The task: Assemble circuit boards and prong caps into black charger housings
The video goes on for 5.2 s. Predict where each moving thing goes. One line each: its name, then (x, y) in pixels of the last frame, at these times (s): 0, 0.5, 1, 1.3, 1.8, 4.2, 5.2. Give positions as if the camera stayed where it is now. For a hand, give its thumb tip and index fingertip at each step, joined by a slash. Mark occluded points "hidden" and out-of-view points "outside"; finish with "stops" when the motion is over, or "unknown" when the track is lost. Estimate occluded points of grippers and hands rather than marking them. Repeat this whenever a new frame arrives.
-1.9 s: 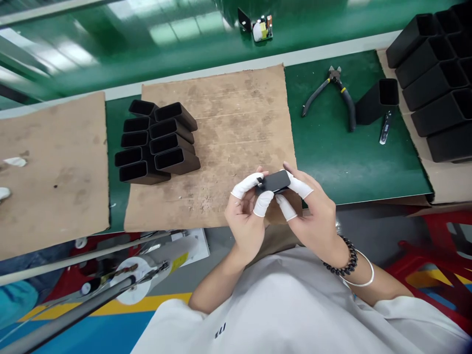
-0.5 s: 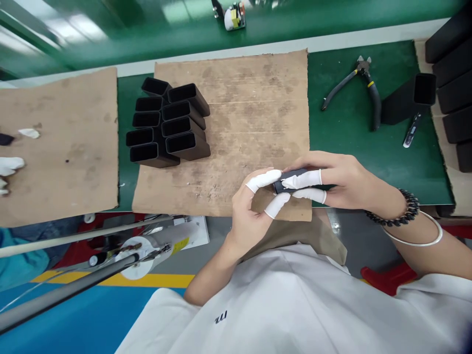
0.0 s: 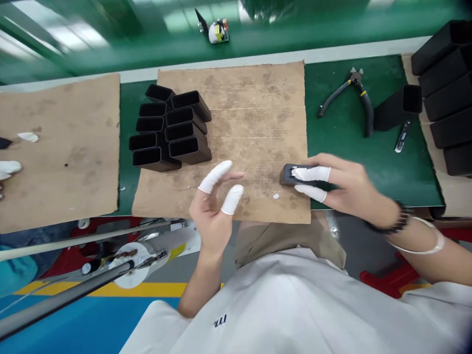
black charger with prong cap: (294, 175) (293, 163) (285, 179) (283, 183) (270, 182) outside outside
green circuit board with prong cap: (216, 31) (216, 31) (216, 31) (216, 31) (216, 31) (256, 113) hidden
left hand: (241, 188)/(228, 164) (256, 189)/(255, 171) (300, 194)/(271, 157) (299, 211)/(268, 162) (285, 205)/(258, 162) (232, 91)/(246, 93) (235, 199)/(236, 181)
right hand: (307, 188)/(300, 178) (304, 179)/(298, 168) (292, 162)/(281, 173) (296, 156)/(300, 169) (289, 199)/(279, 155) (290, 142)/(290, 123) unknown

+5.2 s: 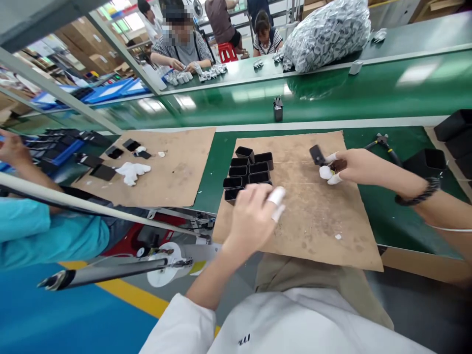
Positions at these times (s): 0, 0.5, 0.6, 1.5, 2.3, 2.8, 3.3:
green circuit board with prong cap: hidden (357, 181) (361, 185) (346, 204) (354, 207) (355, 207) (358, 211)
black charger housing: hidden (315, 201) (318, 199) (326, 204) (335, 209) (337, 210) (337, 212)
left hand: (284, 207)/(286, 195) (296, 204)/(312, 206) (291, 200)/(312, 190) (335, 223)/(330, 187) (339, 226)/(341, 186) (339, 227)/(344, 187) (344, 233)/(341, 191)

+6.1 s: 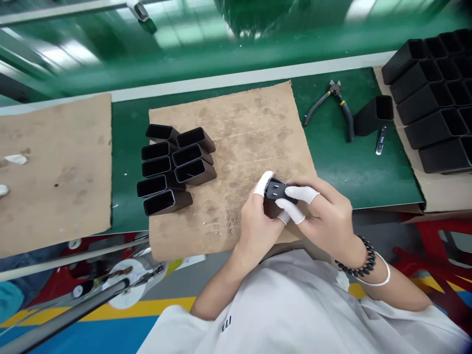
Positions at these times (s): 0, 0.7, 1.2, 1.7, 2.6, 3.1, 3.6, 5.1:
green circuit board with prong cap: (280, 191) (280, 190) (279, 188) (281, 189) (282, 191) (278, 190) (309, 191) hidden
black charger housing: (276, 194) (275, 195) (274, 195) (276, 194) (277, 196) (273, 196) (300, 189) (269, 196)
left hand: (286, 207)/(270, 170) (286, 206)/(271, 174) (284, 205)/(272, 174) (290, 206)/(277, 172) (287, 212)/(281, 176) (282, 211)/(279, 175) (256, 195)/(253, 173) (297, 211)/(261, 167)
right hand: (282, 199)/(283, 195) (290, 204)/(282, 201) (284, 204)/(280, 203) (288, 195)/(285, 193) (291, 209)/(280, 206) (277, 205)/(278, 201) (290, 202)/(285, 189) (297, 201)/(285, 181)

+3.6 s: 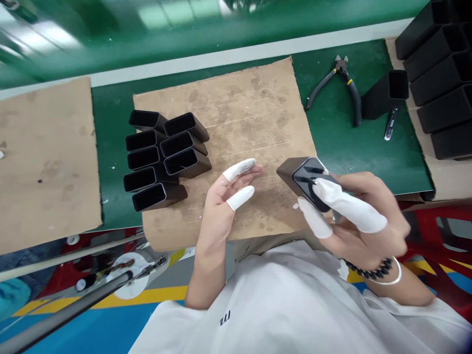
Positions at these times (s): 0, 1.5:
black charger housing: (302, 179) (268, 187)
left hand: (255, 187)/(251, 163) (299, 204)/(259, 155)

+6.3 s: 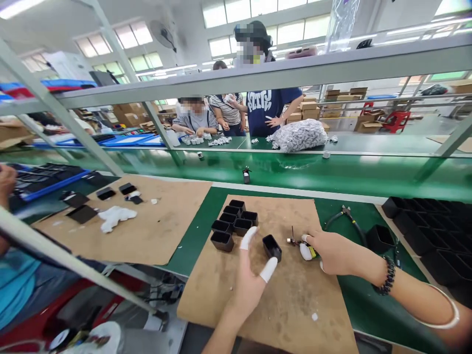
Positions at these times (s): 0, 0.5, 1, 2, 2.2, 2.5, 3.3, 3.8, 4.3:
black charger housing: (272, 248) (272, 248) (272, 248) (291, 260) (295, 262) (298, 268) (302, 273) (301, 274) (300, 276)
green circuit board with prong cap: (305, 249) (304, 249) (327, 220) (327, 254) (313, 254) (313, 270) (315, 273) (314, 276) (313, 276)
right hand: (324, 255)/(307, 249) (317, 253)/(305, 251) (328, 227)/(323, 222) (322, 265)/(328, 252) (310, 274)/(314, 247) (310, 290)/(308, 260) (315, 293)/(313, 262) (312, 294)/(312, 265) (312, 294)/(310, 267)

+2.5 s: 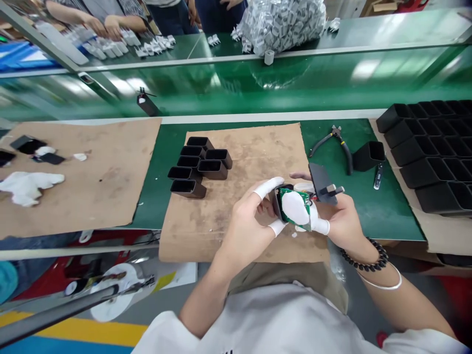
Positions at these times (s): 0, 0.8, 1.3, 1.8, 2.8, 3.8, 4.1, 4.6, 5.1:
black charger housing: (279, 203) (283, 207) (282, 209) (281, 211) (282, 209) (280, 211) (281, 214) (281, 215) (277, 231)
green circuit board with prong cap: (296, 206) (299, 207) (297, 212) (297, 212) (301, 211) (298, 212) (296, 215) (296, 217) (282, 225)
left hand: (278, 217)/(282, 180) (288, 220)/(292, 183) (287, 219)/(292, 186) (287, 219)/(291, 187) (290, 224)/(294, 187) (285, 224)/(294, 189) (286, 226)/(294, 191) (289, 227)/(293, 192) (285, 260)/(285, 212)
right hand: (292, 225)/(291, 195) (298, 228)/(297, 196) (294, 229)/(296, 201) (294, 231)/(293, 203) (301, 229)/(302, 194) (297, 231)/(295, 199) (294, 233)/(297, 201) (295, 230)/(292, 207) (298, 219)/(295, 188)

